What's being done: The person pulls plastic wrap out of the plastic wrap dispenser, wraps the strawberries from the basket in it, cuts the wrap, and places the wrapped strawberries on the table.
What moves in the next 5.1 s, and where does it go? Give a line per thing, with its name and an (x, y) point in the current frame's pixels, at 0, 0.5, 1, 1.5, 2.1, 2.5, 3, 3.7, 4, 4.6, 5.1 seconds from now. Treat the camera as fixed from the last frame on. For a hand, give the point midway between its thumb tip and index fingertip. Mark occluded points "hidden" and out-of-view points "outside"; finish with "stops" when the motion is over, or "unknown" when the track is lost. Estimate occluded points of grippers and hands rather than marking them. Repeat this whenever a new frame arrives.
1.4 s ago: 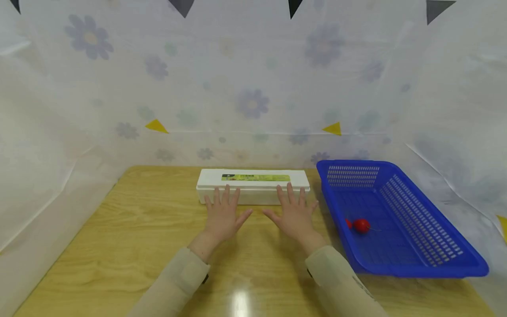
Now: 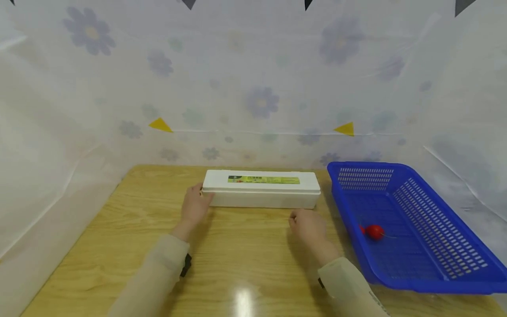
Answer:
left hand: (209, 187) (209, 183) (209, 167) (209, 154) (211, 160) (224, 172) (223, 186) (221, 185) (225, 186) (228, 188) (230, 185)
right hand: (293, 220) (297, 216) (300, 212) (301, 213) (307, 212) (312, 198) (311, 187) (311, 186) (314, 181) (311, 167) (313, 165)

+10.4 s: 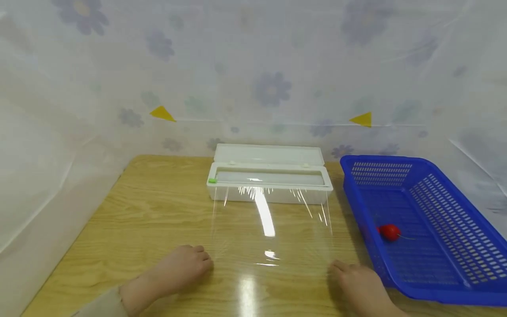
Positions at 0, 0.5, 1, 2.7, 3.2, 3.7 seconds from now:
red strawberry with thin stem: (390, 232) (390, 232) (390, 232) hidden (386, 232) (397, 191)

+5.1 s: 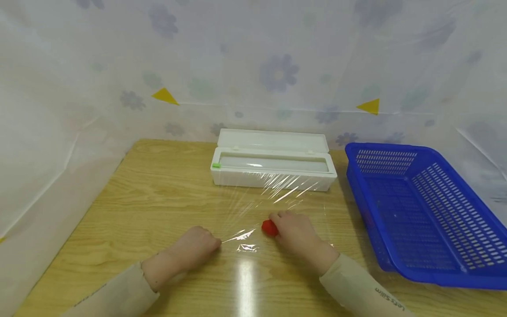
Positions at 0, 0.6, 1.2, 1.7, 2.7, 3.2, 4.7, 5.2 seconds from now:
clear plastic wrap sheet: (275, 211) (274, 210) (273, 211) (273, 210) (273, 206) (273, 201) (271, 196) (270, 196)
red strawberry with thin stem: (270, 228) (270, 227) (270, 227) (267, 235) (270, 226) (270, 220) (270, 214) (270, 211)
left hand: (214, 250) (213, 249) (214, 248) (214, 247) (217, 238) (220, 226) (225, 208) (224, 208)
right hand: (278, 227) (307, 240) (330, 250) (331, 250) (330, 244) (327, 230) (318, 216) (315, 214)

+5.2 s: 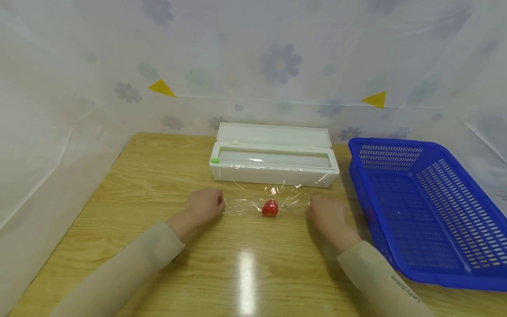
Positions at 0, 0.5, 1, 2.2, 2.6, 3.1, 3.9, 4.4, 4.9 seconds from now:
red strawberry with thin stem: (270, 209) (269, 210) (270, 210) (267, 205) (267, 209) (267, 207) (268, 204) (267, 199) (268, 197)
left hand: (223, 205) (222, 203) (222, 204) (254, 208) (251, 210) (251, 208) (255, 205) (254, 200) (254, 197)
right hand: (317, 212) (318, 214) (319, 213) (285, 210) (289, 213) (288, 210) (288, 203) (288, 197) (286, 195)

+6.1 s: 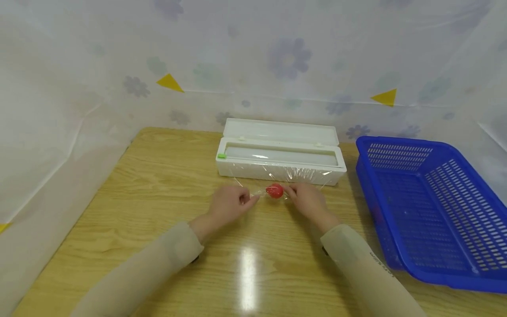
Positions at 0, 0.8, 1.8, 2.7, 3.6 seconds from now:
left hand: (254, 202) (278, 189) (274, 186) (257, 180) (250, 186)
right hand: (288, 193) (287, 193) (296, 185) (297, 193) (303, 197)

